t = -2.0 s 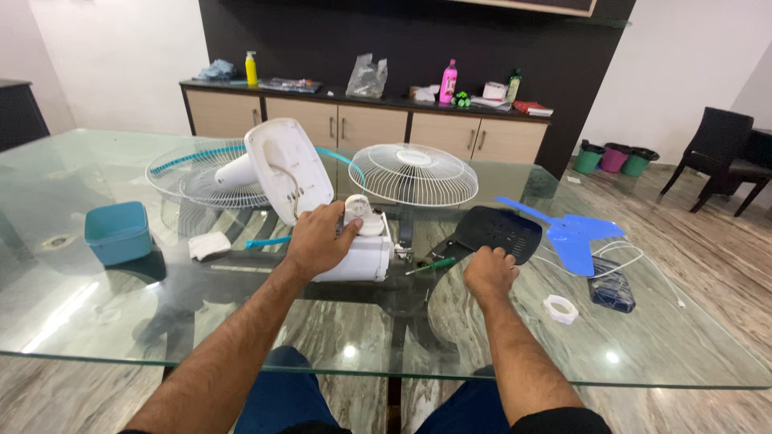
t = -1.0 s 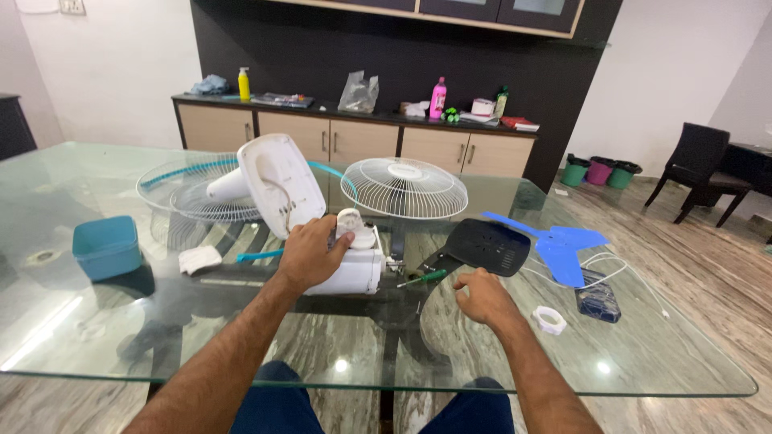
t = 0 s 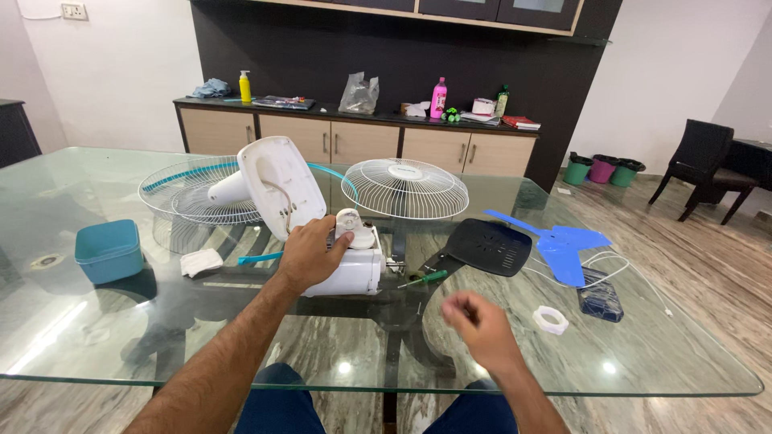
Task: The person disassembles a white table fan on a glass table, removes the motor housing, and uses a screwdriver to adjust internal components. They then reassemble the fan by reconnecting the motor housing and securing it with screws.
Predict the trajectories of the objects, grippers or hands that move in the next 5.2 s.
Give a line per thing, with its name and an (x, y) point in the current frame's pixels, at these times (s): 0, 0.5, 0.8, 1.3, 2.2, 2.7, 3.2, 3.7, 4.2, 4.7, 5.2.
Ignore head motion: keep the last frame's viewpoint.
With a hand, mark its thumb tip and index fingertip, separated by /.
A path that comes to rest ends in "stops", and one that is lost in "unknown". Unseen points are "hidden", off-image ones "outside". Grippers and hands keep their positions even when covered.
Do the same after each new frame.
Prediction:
right hand: (445, 309)/(444, 310) (388, 234)/(387, 230) (381, 228)/(380, 228) (383, 233)/(381, 234) (381, 231)/(382, 233) (387, 228)/(386, 226) (385, 227)/(380, 228) (384, 233)/(384, 229) (380, 227)/(382, 225) stops

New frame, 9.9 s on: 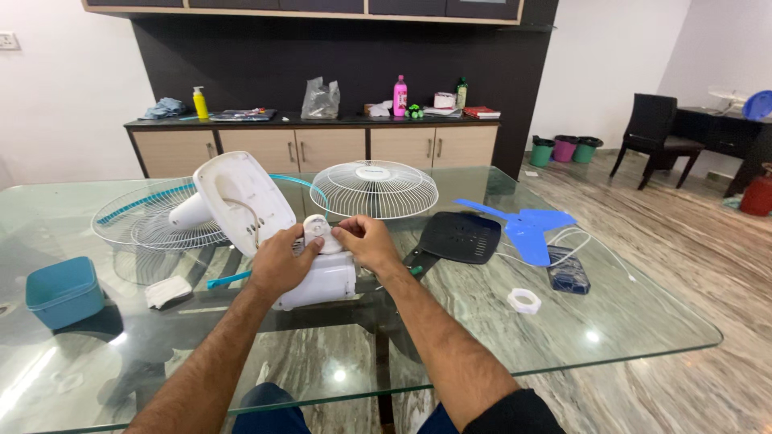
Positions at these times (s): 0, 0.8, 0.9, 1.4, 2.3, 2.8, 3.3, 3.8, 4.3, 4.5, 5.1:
left hand: (321, 241)/(307, 236) (317, 242)/(316, 228) (318, 241)/(318, 217) (330, 240)/(320, 215) (317, 279)/(310, 252) (322, 290)/(315, 254) (329, 278)/(320, 259) (332, 273)/(325, 250) stops
right hand: (334, 232)/(338, 229) (335, 239)/(341, 233) (338, 243)/(343, 237) (337, 250)/(345, 243) (325, 281)/(323, 260) (324, 288)/(322, 269) (332, 277)/(329, 258) (333, 270)/(337, 253) stops

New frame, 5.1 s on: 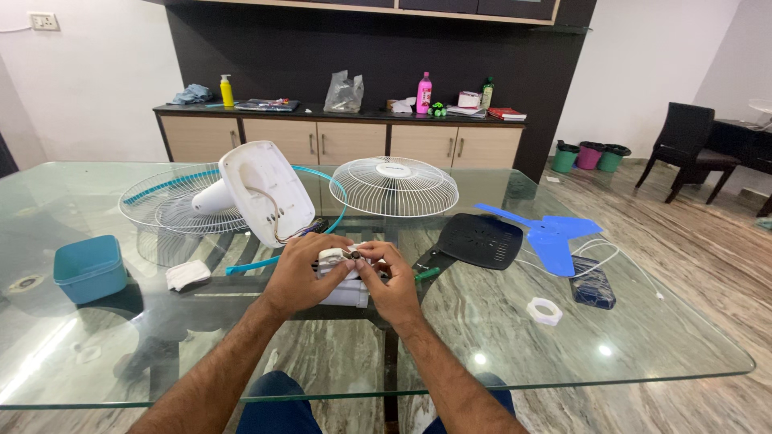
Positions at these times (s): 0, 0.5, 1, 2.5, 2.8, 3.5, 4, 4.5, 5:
green-handled screwdriver: (425, 275) (425, 275) (404, 283) (373, 245) stops
left hand: (349, 267)/(348, 250) (356, 254)/(346, 242) (356, 242)/(348, 235) stops
right hand: (358, 262)/(359, 254) (363, 257)/(364, 246) (421, 262)/(408, 249) (365, 246)/(368, 234) (361, 243)/(362, 227) (360, 247)/(357, 228) (362, 245)/(359, 235) stops

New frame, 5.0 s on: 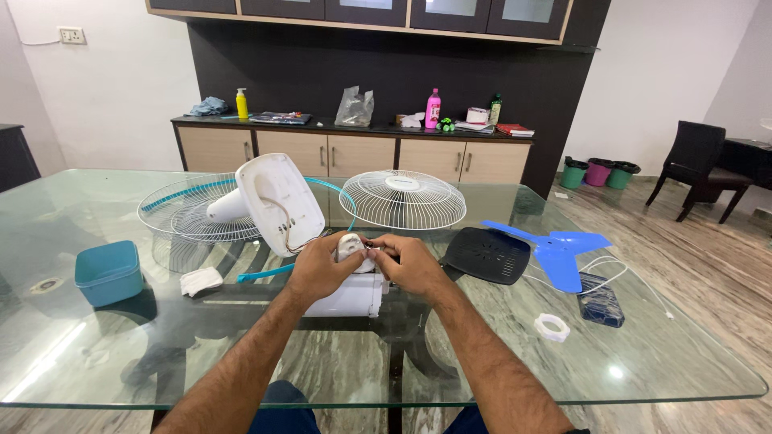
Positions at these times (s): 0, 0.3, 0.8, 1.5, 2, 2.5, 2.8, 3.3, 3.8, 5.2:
green-handled screwdriver: (385, 251) (385, 250) (388, 251) (372, 247) (371, 241) (383, 245) (388, 247) (385, 245) (387, 244) (404, 241)
left hand: (362, 255)/(362, 244) (363, 255)/(362, 244) (380, 263)/(379, 245) (356, 245)/(353, 241) (356, 246)/(349, 243) (360, 250)/(352, 242) (361, 254)/(352, 237) (362, 256)/(355, 242) stops
right hand: (369, 254)/(365, 248) (368, 253)/(366, 252) (389, 242)/(387, 249) (380, 253)/(380, 246) (380, 248)/(379, 241) (403, 223)/(400, 234) (371, 247)/(369, 240) (374, 246)/(367, 245) (376, 245)/(368, 239) (393, 238)/(385, 233)

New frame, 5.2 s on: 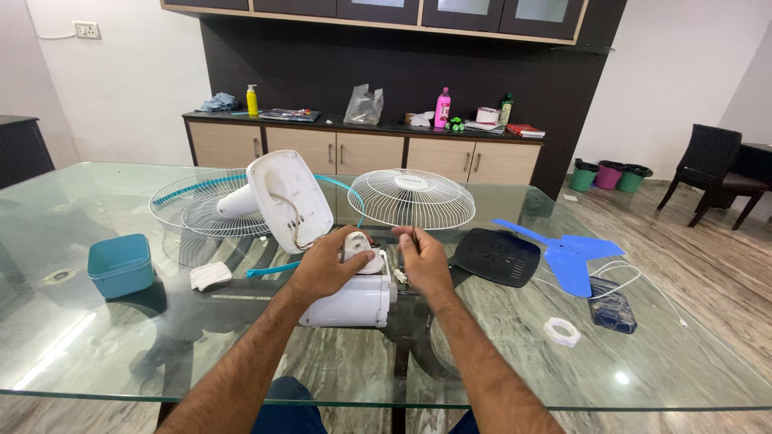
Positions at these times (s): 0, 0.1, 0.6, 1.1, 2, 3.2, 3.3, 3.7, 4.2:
green-handled screwdriver: (413, 240) (423, 237) (398, 254) (390, 248) (387, 251) (392, 250) (392, 250) (402, 240) (389, 242)
right hand: (402, 236)/(394, 232) (413, 230)/(405, 220) (390, 256)/(388, 250) (389, 255)/(386, 246) (401, 243)/(388, 251) (382, 255)/(383, 239) (382, 256)/(383, 241) (395, 242)/(396, 230) (378, 246)/(379, 244)

